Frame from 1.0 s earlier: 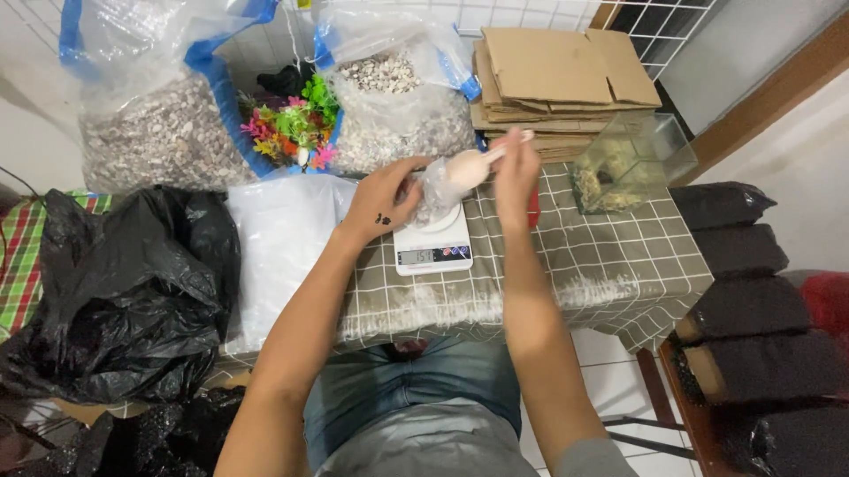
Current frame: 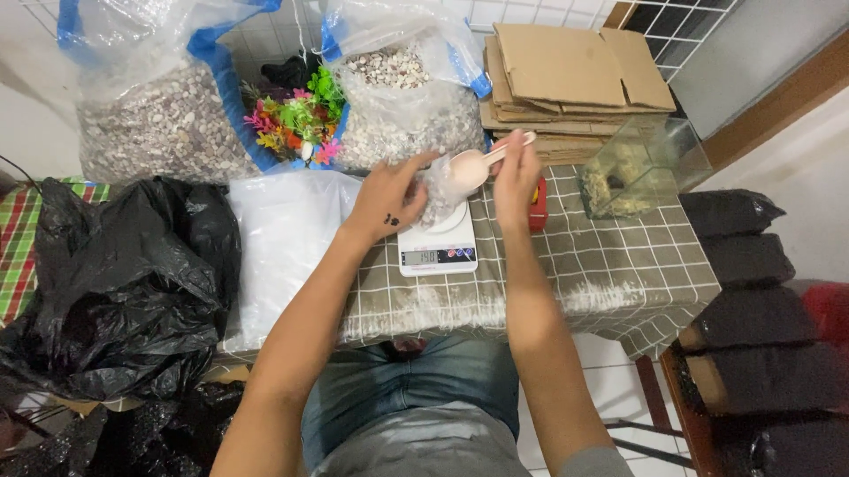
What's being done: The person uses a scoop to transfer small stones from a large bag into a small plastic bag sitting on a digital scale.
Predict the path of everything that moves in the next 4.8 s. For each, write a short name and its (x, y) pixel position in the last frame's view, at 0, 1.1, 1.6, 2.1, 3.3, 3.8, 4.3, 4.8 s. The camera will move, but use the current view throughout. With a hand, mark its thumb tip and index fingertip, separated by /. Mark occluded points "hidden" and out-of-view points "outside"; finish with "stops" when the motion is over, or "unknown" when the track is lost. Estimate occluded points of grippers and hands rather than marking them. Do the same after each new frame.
pale pink plastic scoop: (483, 162) (487, 160) (498, 151) (500, 142) (449, 49) (450, 86) (414, 7) outside
left hand: (424, 187)/(438, 156) (427, 192)/(452, 173) (416, 188)/(440, 162) (373, 142)/(375, 122) (412, 189)/(410, 160) (436, 101)/(439, 79) (382, 19)/outside (408, 0)/outside
right hand: (521, 131)/(492, 149) (541, 133)/(505, 146) (558, 133)/(523, 140) (560, 136)/(527, 138) (463, 33)/(458, 32) (470, 44)/(457, 45) (420, 56)/(427, 14) (440, 24)/outside

